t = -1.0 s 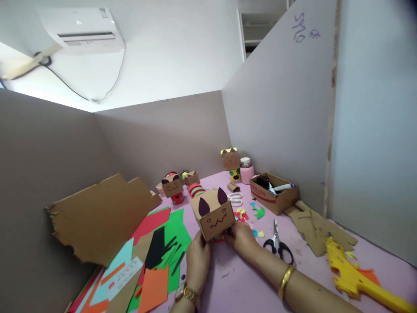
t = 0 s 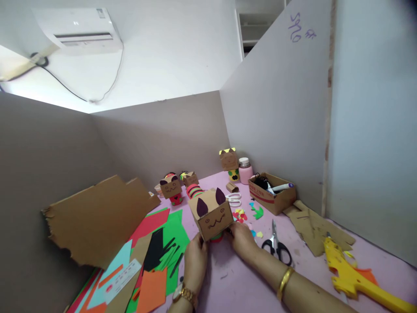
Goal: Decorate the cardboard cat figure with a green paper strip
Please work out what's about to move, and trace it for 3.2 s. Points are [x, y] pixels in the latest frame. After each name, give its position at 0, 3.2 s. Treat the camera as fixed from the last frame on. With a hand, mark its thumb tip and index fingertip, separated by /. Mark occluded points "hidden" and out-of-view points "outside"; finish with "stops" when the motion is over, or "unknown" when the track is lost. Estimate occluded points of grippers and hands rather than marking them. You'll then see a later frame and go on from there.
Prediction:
left hand: [209, 238]/[213, 234] [194, 249]/[191, 230]
right hand: [229, 233]/[222, 233] [237, 232]/[231, 226]

